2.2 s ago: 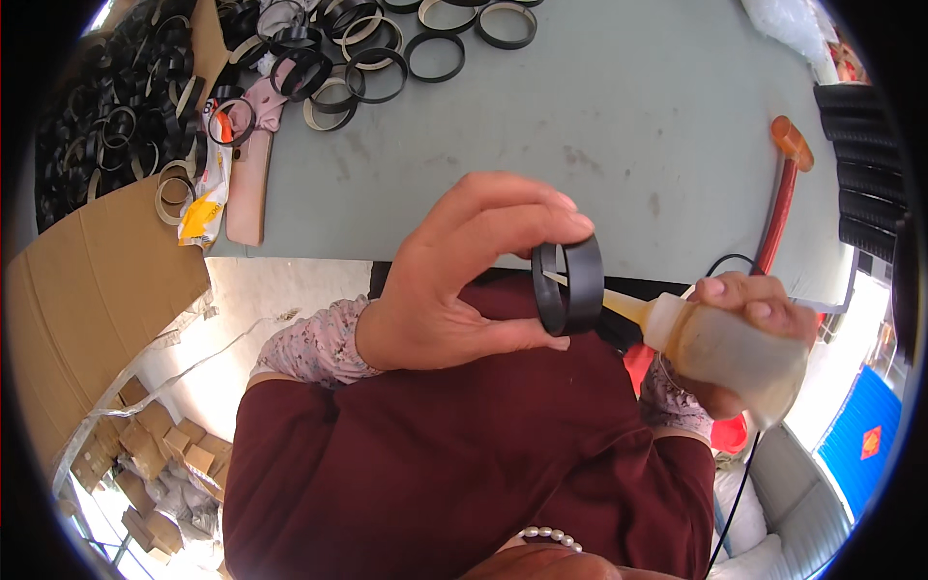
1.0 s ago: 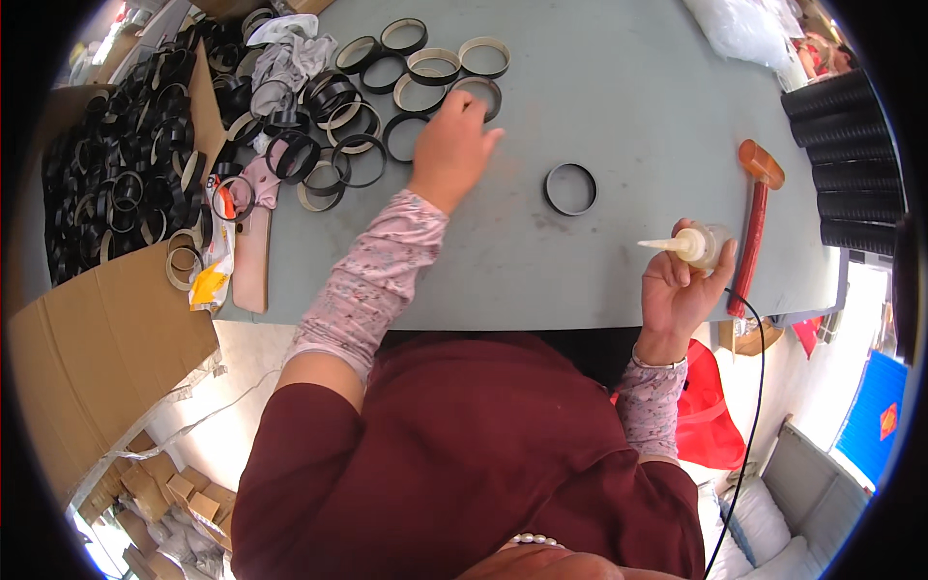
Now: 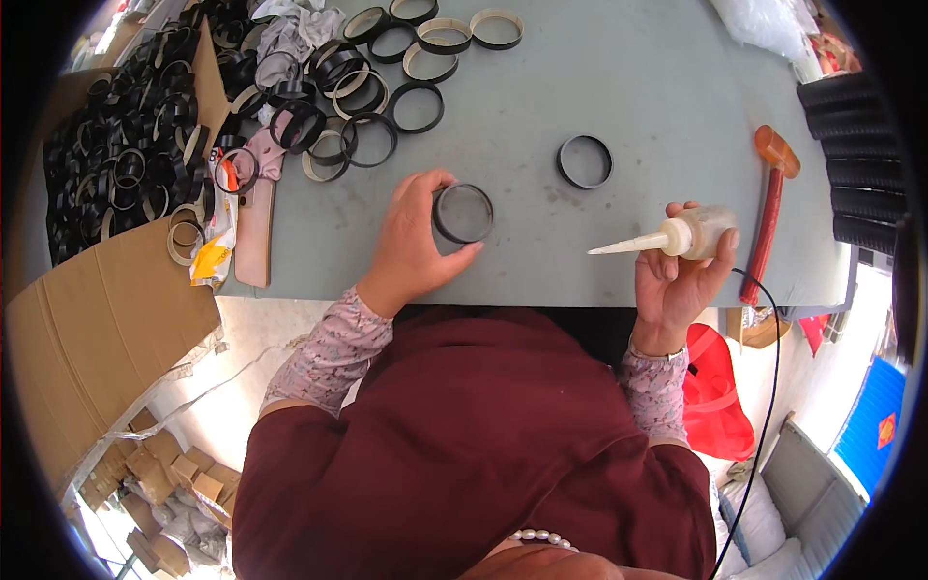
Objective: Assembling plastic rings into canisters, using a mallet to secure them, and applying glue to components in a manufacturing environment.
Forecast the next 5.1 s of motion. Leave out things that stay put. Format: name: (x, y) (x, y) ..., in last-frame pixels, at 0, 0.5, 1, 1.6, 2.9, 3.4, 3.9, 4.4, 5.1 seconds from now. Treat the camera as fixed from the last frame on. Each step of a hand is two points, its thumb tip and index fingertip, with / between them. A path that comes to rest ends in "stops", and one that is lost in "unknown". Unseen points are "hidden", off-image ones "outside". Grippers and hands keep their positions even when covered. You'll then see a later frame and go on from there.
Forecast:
translucent glue squeeze bottle: (696, 233) (666, 356) (601, 379) (657, 348) (702, 225) (701, 227) (702, 307) (612, 369) (676, 303)
black ring with cream lining: (464, 213) (486, 252) (493, 274) (510, 286) (539, 152) stops
black plastic ring: (415, 107) (415, 107) (415, 107) (415, 107) (430, 125) (464, 198) (495, 252) (501, 271) (529, 304)
left hand: (471, 241)/(456, 176) (446, 208)/(508, 242) (449, 223)/(516, 268) (522, 359)/(523, 238) (455, 164)/(445, 141) (467, 213)/(443, 161) (457, 211)/(505, 244) (461, 221)/(519, 265) (521, 336)/(536, 254)
right hand: (738, 237)/(692, 205) (643, 433)/(713, 326) (556, 413)/(632, 358) (623, 413)/(682, 304) (738, 224)/(702, 203) (738, 228)/(695, 199) (724, 354)/(735, 257) (564, 405)/(648, 348) (680, 325)/(695, 252)

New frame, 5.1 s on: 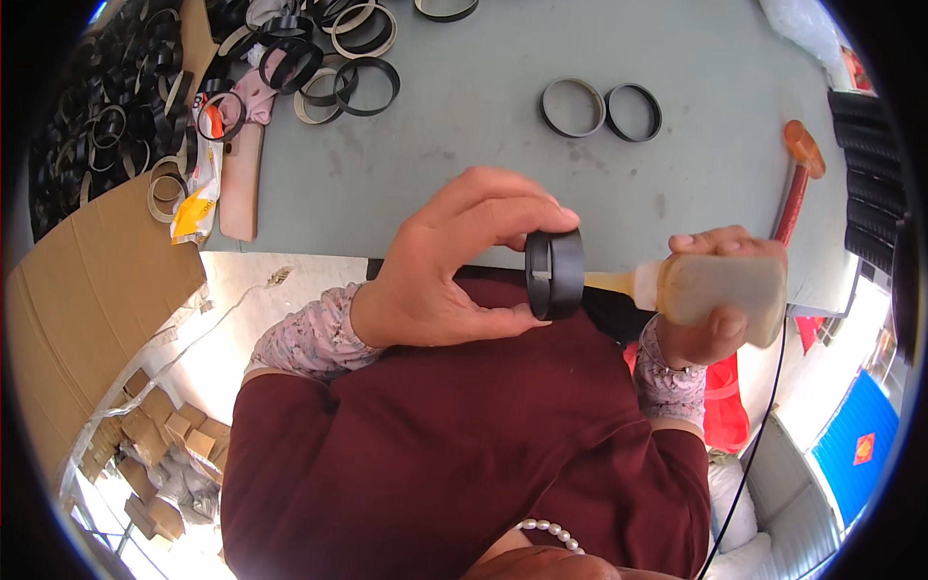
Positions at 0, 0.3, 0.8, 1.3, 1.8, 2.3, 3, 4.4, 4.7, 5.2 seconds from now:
translucent glue squeeze bottle: (710, 291) (708, 230) (724, 199) (718, 188) (723, 202) (719, 205) (648, 352) (682, 196) (695, 180) (709, 194)
black plastic ring: (554, 274) (562, 277) (541, 135) (630, 108) stops
black plastic ring: (367, 86) (367, 86) (367, 86) (448, 108) (494, 197) (461, 193) (504, 218) (548, 263) (507, 180) (563, 104)
left hand: (536, 306)/(565, 215) (538, 282)/(579, 267) (525, 173)/(532, 111) (431, 144)/(434, 128) (502, 183)/(514, 150) (459, 230)/(482, 199) (460, 163)/(526, 207) (537, 278)/(569, 266) (505, 219)/(531, 155) (360, 102)/(349, 81)
right hand: (717, 319)/(732, 238) (741, 216)/(711, 179) (761, 205)/(735, 184) (760, 196)/(721, 165) (762, 211)/(724, 176) (758, 213)/(719, 175) (603, 405)/(707, 319) (709, 172)/(668, 163) (735, 179)/(703, 164) (751, 199)/(715, 172)

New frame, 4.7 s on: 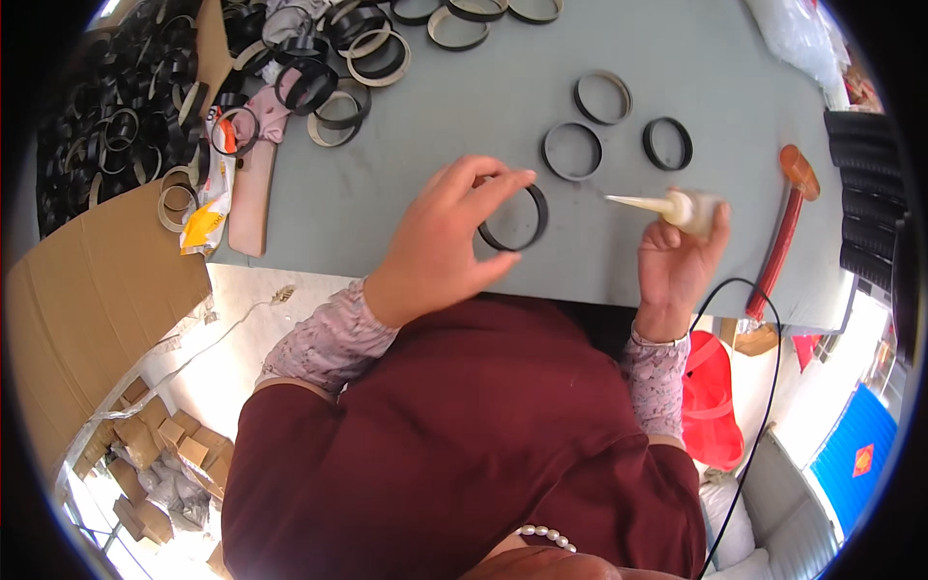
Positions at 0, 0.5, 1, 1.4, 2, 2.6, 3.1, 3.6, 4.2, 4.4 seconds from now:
translucent glue squeeze bottle: (690, 212) (703, 224) (707, 242) (644, 350) (631, 352) (683, 252) (692, 210) (736, 231) (717, 222) (731, 271)
black plastic ring: (513, 215) (567, 141) stops
black ring with cream lining: (342, 104) (345, 101) (460, 193) (501, 231) (512, 250) (540, 286) (507, 231) (539, 168) stops
black ring with cream lining: (334, 122) (334, 122) (334, 122) (334, 122) (334, 122) (334, 122) (334, 122) (337, 117) (430, 166) (465, 185)
left hand: (509, 250)/(536, 190) (373, 129)/(363, 108) (468, 209)/(474, 160) (460, 183)/(520, 223) (503, 266)/(517, 205) (522, 292)/(549, 264) (492, 253)/(513, 198) (373, 147)/(352, 119) (438, 184)/(416, 125) (469, 202)/(459, 150)
right hand: (728, 209)/(698, 196) (743, 229)/(710, 204) (750, 255)/(709, 209) (608, 400)/(699, 319) (574, 384)/(658, 325) (710, 237)/(680, 211) (721, 204)/(691, 194) (766, 231)/(745, 216) (759, 230)/(715, 192) (766, 297)/(738, 224)

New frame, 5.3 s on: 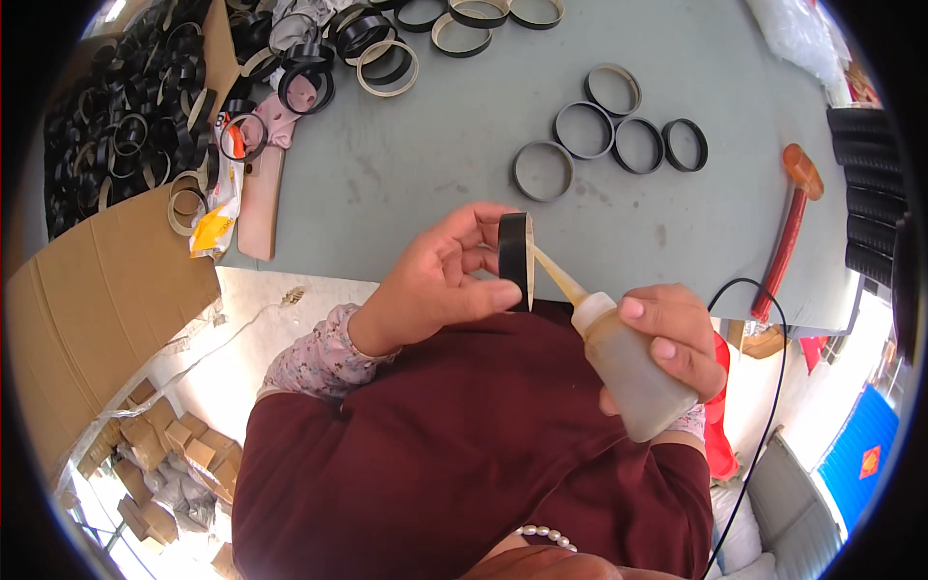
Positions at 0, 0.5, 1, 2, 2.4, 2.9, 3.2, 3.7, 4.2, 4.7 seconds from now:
translucent glue squeeze bottle: (631, 368) (693, 304) (655, 211) (719, 221) (722, 237) (609, 375) (600, 365) (661, 334) (676, 231) (712, 213)
black ring with cream lining: (516, 262) (538, 283) (543, 280) (597, 187) stops
black ring with cream lining: (387, 68) (387, 68) (387, 68) (453, 161) (433, 172) (508, 257) (510, 259) (526, 273) (544, 287) (550, 146)
left hand: (504, 280)/(520, 220) (514, 309)/(549, 261) (525, 303)/(558, 284) (415, 156)/(417, 150) (448, 201)/(438, 131) (468, 203)/(528, 258) (475, 213)/(528, 255) (520, 325)/(528, 218) (519, 294)/(553, 289) (496, 179)/(489, 121)
right hand: (580, 403)/(662, 346) (695, 323)/(713, 249) (693, 191)/(652, 193) (755, 218)/(714, 194) (760, 252)/(719, 206) (563, 413)/(644, 354) (553, 398)/(628, 348) (601, 385)/(674, 296) (703, 205)/(665, 196) (748, 214)/(715, 195)

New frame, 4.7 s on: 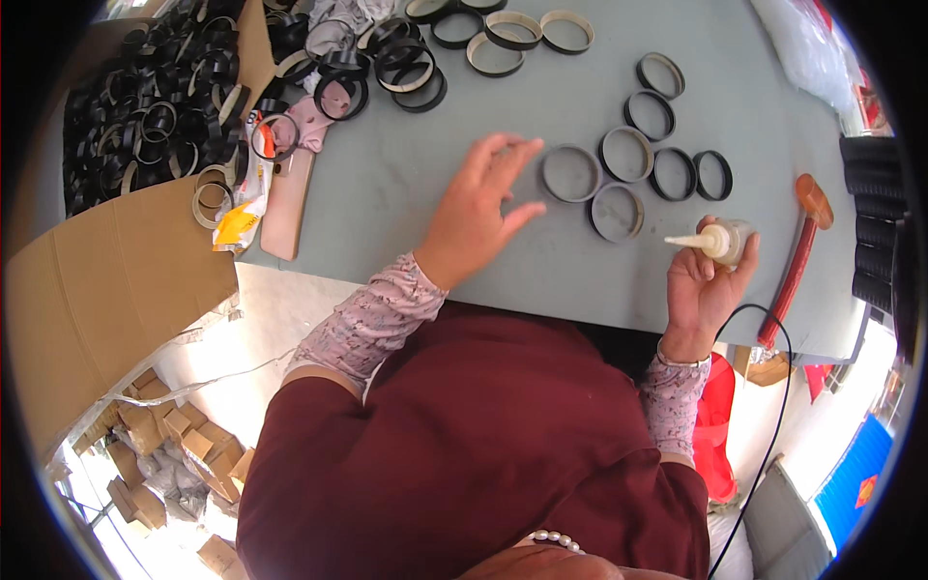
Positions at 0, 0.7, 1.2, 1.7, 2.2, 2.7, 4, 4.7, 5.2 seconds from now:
translucent glue squeeze bottle: (724, 241) (715, 244) (707, 356) (621, 378) (675, 350) (687, 257) (778, 242) (727, 244) (744, 286)
black ring with cream lining: (405, 70) (474, 214) (528, 252) (536, 273) (552, 283) (566, 302) (515, 169) stops
black plastic ring: (402, 62) (402, 62) (402, 62) (402, 62) (402, 62) (402, 62) (381, 118) (476, 234) (479, 248)
left hand: (522, 199)/(518, 143) (473, 197)/(473, 167) (504, 229)/(540, 236) (503, 222)/(551, 276) (543, 334)/(560, 232) (541, 316)/(578, 298) (406, 134)/(385, 81) (479, 265)/(474, 188) (470, 272)/(479, 212)
right hand: (758, 242)/(728, 223) (749, 244)/(713, 221) (696, 399)/(739, 318) (572, 407)/(647, 361) (614, 390)/(685, 311) (711, 234)/(678, 225) (805, 247)/(788, 224) (769, 247)/(723, 212) (782, 306)/(747, 242)

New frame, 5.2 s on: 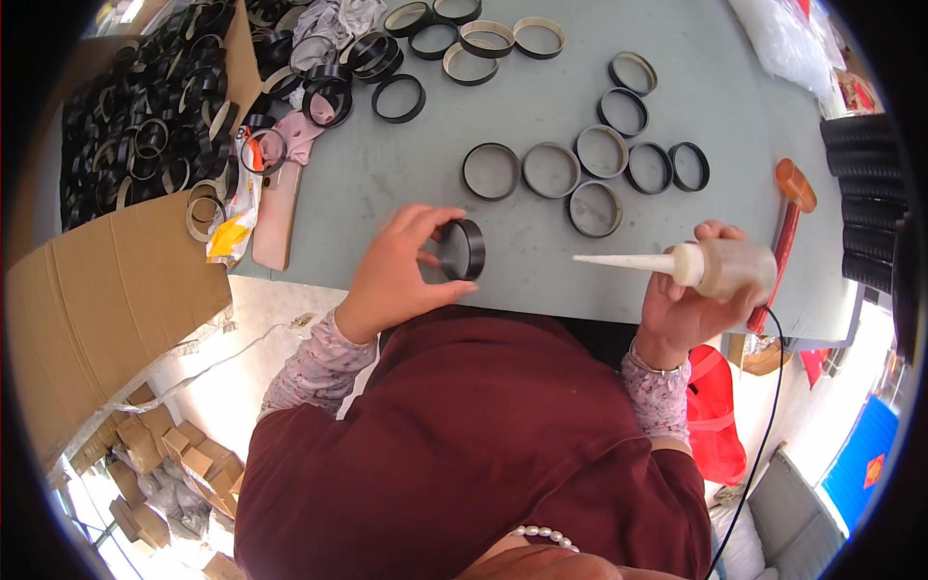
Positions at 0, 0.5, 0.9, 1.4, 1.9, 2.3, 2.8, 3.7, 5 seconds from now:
translucent glue squeeze bottle: (724, 270) (602, 377) (608, 370) (664, 332) (651, 243) (734, 239) (788, 271) (671, 360) (675, 267)
black plastic ring: (461, 249) (506, 274) (505, 274) (520, 285) (533, 302) (476, 257) (543, 235) stops
black plastic ring: (399, 99) (399, 99) (399, 99) (399, 99) (399, 99) (399, 99) (390, 113) (497, 270) (533, 304)
left hand: (453, 273)/(459, 215) (462, 221)/(525, 278) (495, 279)/(515, 239) (512, 325)/(526, 252) (516, 314)/(543, 294) (484, 290)/(494, 225) (409, 143)/(402, 131) (452, 227)/(506, 252) (518, 317)/(536, 306)
right hand: (764, 287)/(724, 227) (552, 414)/(629, 353) (558, 403)/(631, 342) (622, 370)/(677, 284) (683, 218)/(639, 216) (752, 234)/(726, 219) (808, 279)/(795, 261) (680, 426)/(728, 317) (711, 259)/(687, 231)

